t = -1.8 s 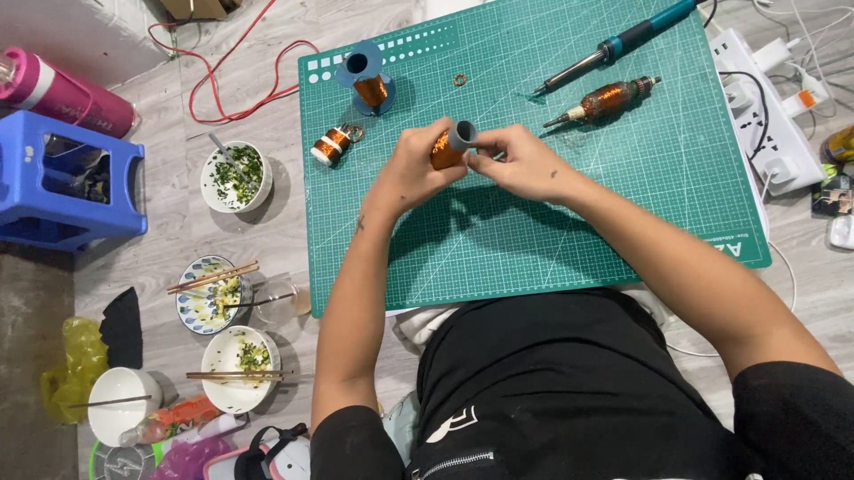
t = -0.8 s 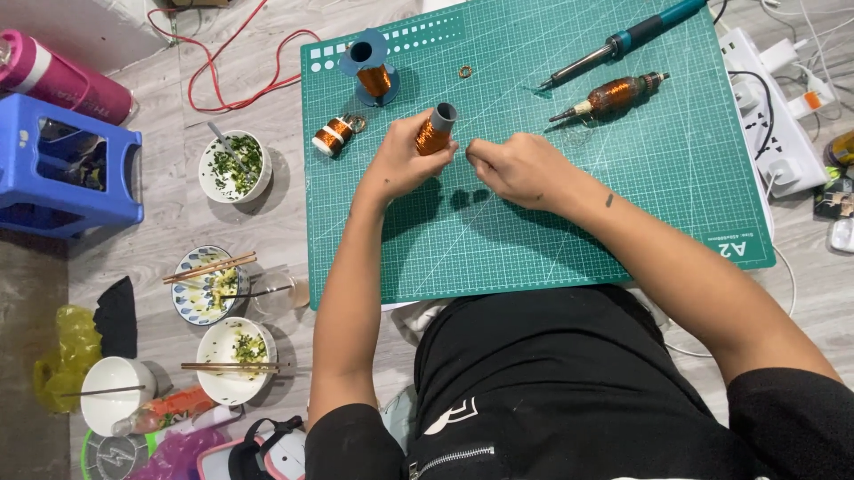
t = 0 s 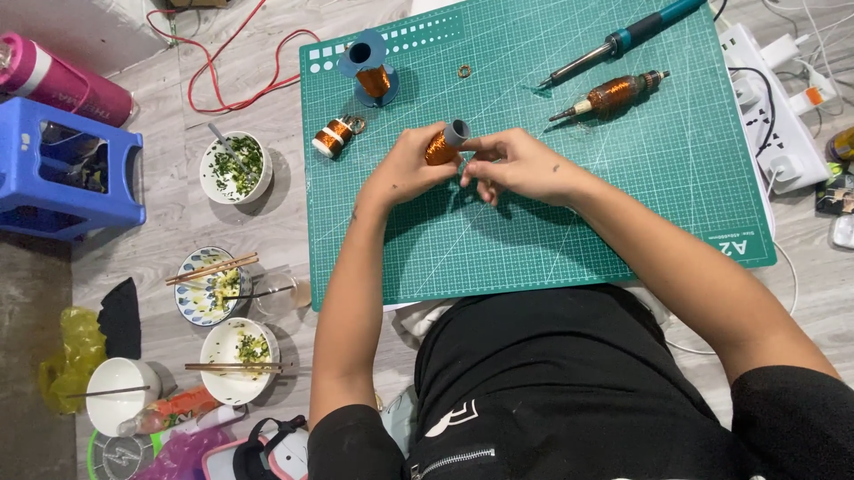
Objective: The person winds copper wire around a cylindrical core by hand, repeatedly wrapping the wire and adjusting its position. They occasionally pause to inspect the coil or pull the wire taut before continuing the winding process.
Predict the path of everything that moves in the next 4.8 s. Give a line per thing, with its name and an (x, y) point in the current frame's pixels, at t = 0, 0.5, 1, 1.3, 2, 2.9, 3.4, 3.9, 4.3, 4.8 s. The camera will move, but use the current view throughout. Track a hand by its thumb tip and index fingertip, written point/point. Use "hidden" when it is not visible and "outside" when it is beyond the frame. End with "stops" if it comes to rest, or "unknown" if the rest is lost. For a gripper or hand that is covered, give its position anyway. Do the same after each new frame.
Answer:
grey tube wound with copper wire: (443, 145) (448, 146) (466, 191) (465, 149) (471, 197) (468, 170) (471, 188) (452, 125) (460, 158) (459, 143)
left hand: (457, 170)/(458, 151) (463, 165)/(455, 132) (463, 188)/(470, 180) (468, 151)/(462, 138) (473, 198)/(467, 167) (471, 179)/(463, 142) (472, 201)/(473, 173) (459, 137)/(448, 112) (466, 169)/(459, 140) (469, 157)/(460, 124)
right hand: (471, 164)/(460, 143) (469, 149)/(476, 162) (485, 158)/(484, 154) (479, 159)/(484, 157) (480, 160)/(476, 154) (481, 152)/(477, 150) (482, 157)/(483, 153) (482, 149)/(480, 145) (485, 153)/(476, 143) (483, 146)/(477, 144)

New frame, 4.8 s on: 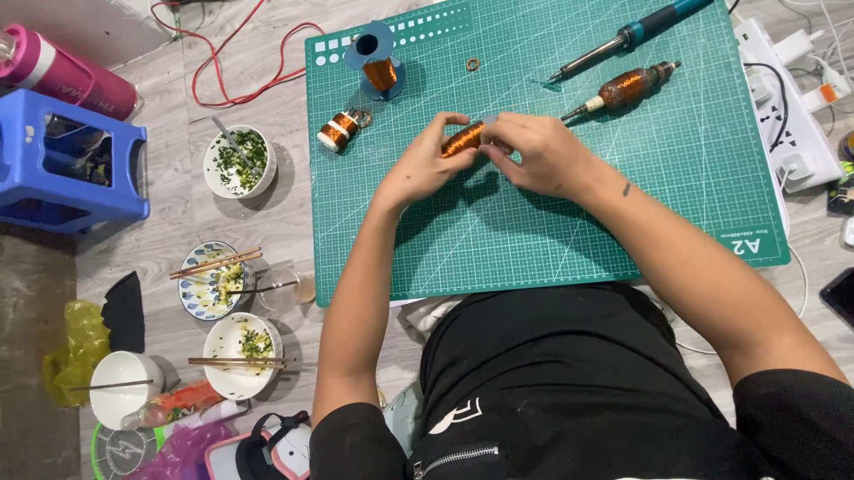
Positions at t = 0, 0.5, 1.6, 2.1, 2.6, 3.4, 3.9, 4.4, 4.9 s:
grey tube wound with copper wire: (463, 140) (465, 153) (458, 124) (470, 174) (458, 128) (472, 185) (467, 154) (473, 131) (471, 128)
left hand: (473, 154)/(464, 121) (470, 156)/(461, 136) (462, 122)/(452, 116) (480, 179)/(474, 159) (473, 139)/(460, 118) (481, 191)/(471, 176) (482, 163)/(475, 148) (481, 134)/(480, 141) (490, 138)/(480, 143)
right hand: (487, 143)/(482, 142) (485, 157)/(480, 155) (487, 142)/(481, 141) (482, 150)/(482, 148) (486, 147)/(480, 143) (486, 155)/(484, 155) (488, 151)/(485, 146) (495, 151)/(498, 149) (502, 146)/(505, 147)

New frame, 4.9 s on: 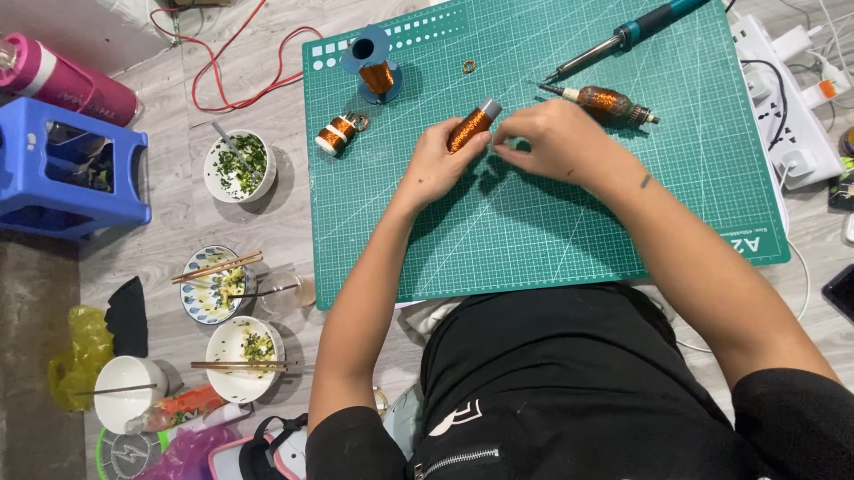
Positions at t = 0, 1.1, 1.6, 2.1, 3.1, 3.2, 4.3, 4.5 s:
grey tube wound with copper wire: (470, 128) (430, 113) (332, 105) (427, 147) (481, 186) (468, 167) (448, 146) (439, 110)
left hand: (488, 138)/(479, 143) (448, 118)/(435, 124) (361, 112)/(352, 106) (454, 159)/(435, 129) (488, 198)/(474, 173) (487, 179)/(471, 156) (455, 163)/(443, 135) (456, 124)/(437, 110)
right hand: (501, 146)/(504, 147) (627, 115)/(620, 79) (634, 120)/(631, 71) (463, 187)/(460, 158) (498, 149)/(497, 150) (496, 157)/(496, 154) (484, 149)/(496, 163) (476, 151)/(480, 166)

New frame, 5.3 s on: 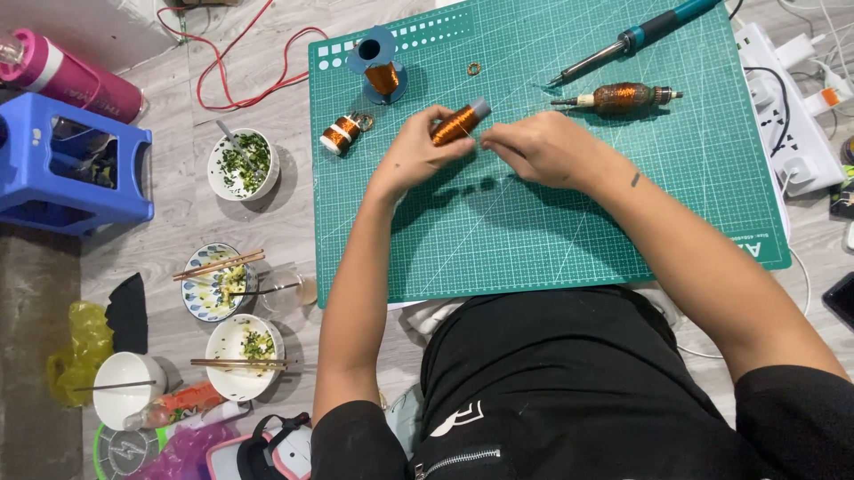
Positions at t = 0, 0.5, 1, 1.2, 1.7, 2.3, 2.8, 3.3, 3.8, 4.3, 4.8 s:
grey tube wound with copper wire: (455, 127) (483, 185) (464, 124) (472, 141) (489, 171) (466, 114) (428, 90) (413, 94) (386, 90) (388, 91) (422, 97)
left hand: (473, 143)/(459, 122) (494, 193)/(482, 190) (478, 134)/(464, 125) (486, 146)/(474, 147) (499, 179)/(491, 180) (486, 113)/(474, 138) (439, 86)/(455, 91) (409, 83)/(433, 83) (376, 78)/(398, 73) (374, 83)/(401, 80) (408, 83)/(440, 88)
right hand: (492, 138)/(492, 141) (495, 140)/(497, 148) (499, 138)/(491, 142) (504, 146)/(517, 152) (493, 130)/(496, 133) (495, 130)/(493, 135) (507, 110)/(499, 68) (513, 105)/(503, 64) (513, 110)/(501, 60) (510, 109)/(491, 74) (494, 122)/(486, 75)

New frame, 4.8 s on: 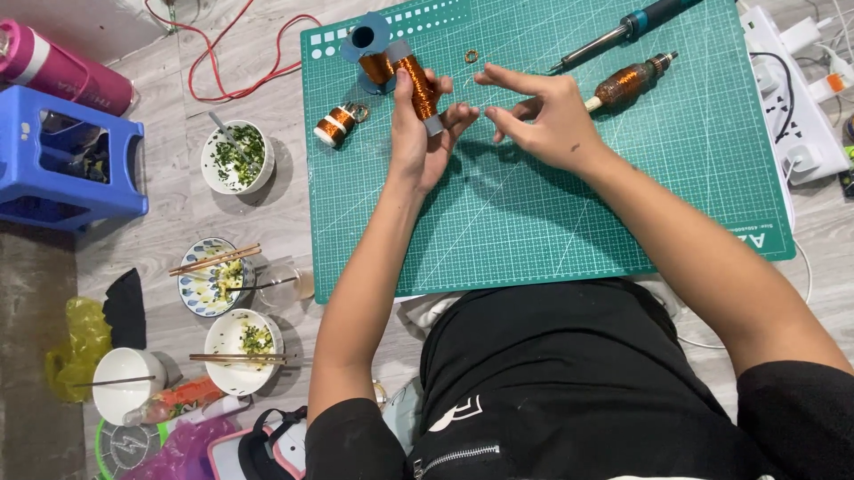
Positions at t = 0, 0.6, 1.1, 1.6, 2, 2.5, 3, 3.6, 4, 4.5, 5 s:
grey tube wound with copper wire: (416, 88) (434, 91) (427, 89) (422, 90) (422, 90) (412, 89) (418, 91) (431, 91) (425, 91) (422, 88) (311, 63)
left hand: (401, 74)/(434, 78) (429, 76)/(454, 85) (412, 77)/(443, 79) (408, 77)/(437, 81) (413, 78)/(435, 86) (402, 76)/(428, 87) (409, 78)/(433, 86) (428, 78)/(448, 92) (421, 77)/(442, 90) (423, 76)/(444, 86) (322, 53)/(339, 73)
right hand: (491, 113)/(482, 64) (529, 66)/(536, 87) (555, 63)/(526, 33) (571, 42)/(547, 29) (566, 38)/(573, 70) (579, 77)/(603, 89) (568, 42)/(558, 0) (578, 41)/(616, 57) (612, 46)/(569, 36) (564, 128)/(497, 98) (543, 148)/(520, 150)

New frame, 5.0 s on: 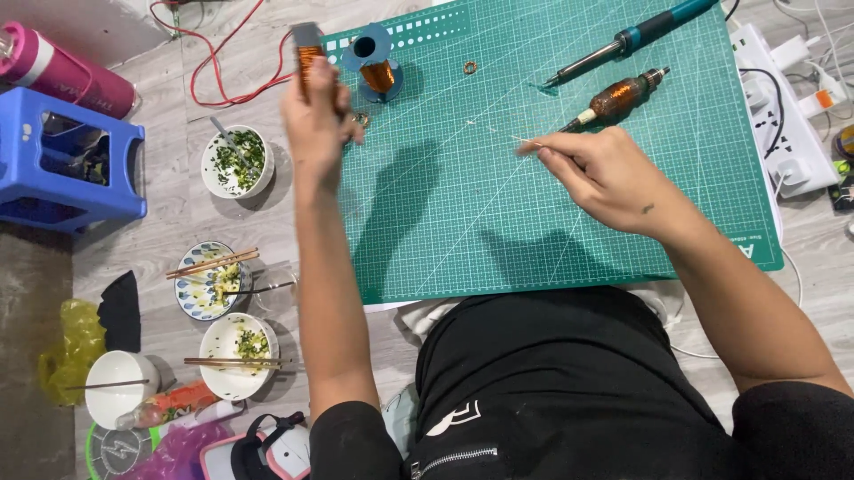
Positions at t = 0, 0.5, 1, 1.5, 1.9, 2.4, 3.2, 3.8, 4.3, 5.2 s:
grey tube wound with copper wire: (314, 67) (267, 95) (439, 144) (469, 146) (488, 164) (475, 106) (507, 148) (493, 101) (499, 139) (459, 110)
left hand: (324, 58)/(341, 77) (271, 91)/(293, 96) (455, 158)/(457, 145) (483, 161)/(469, 152) (486, 181)/(482, 170) (476, 98)/(498, 79) (498, 156)/(503, 123) (480, 118)/(474, 87) (466, 162)/(452, 116) (453, 129)/(440, 99)
right hand: (541, 153)/(519, 156) (557, 202)/(536, 177) (514, 195)/(491, 137) (505, 146)/(507, 161) (499, 125)/(509, 130) (513, 120)/(513, 122) (518, 112)/(511, 110) (504, 158)/(494, 153) (503, 162)/(480, 144) (489, 167)/(482, 172)

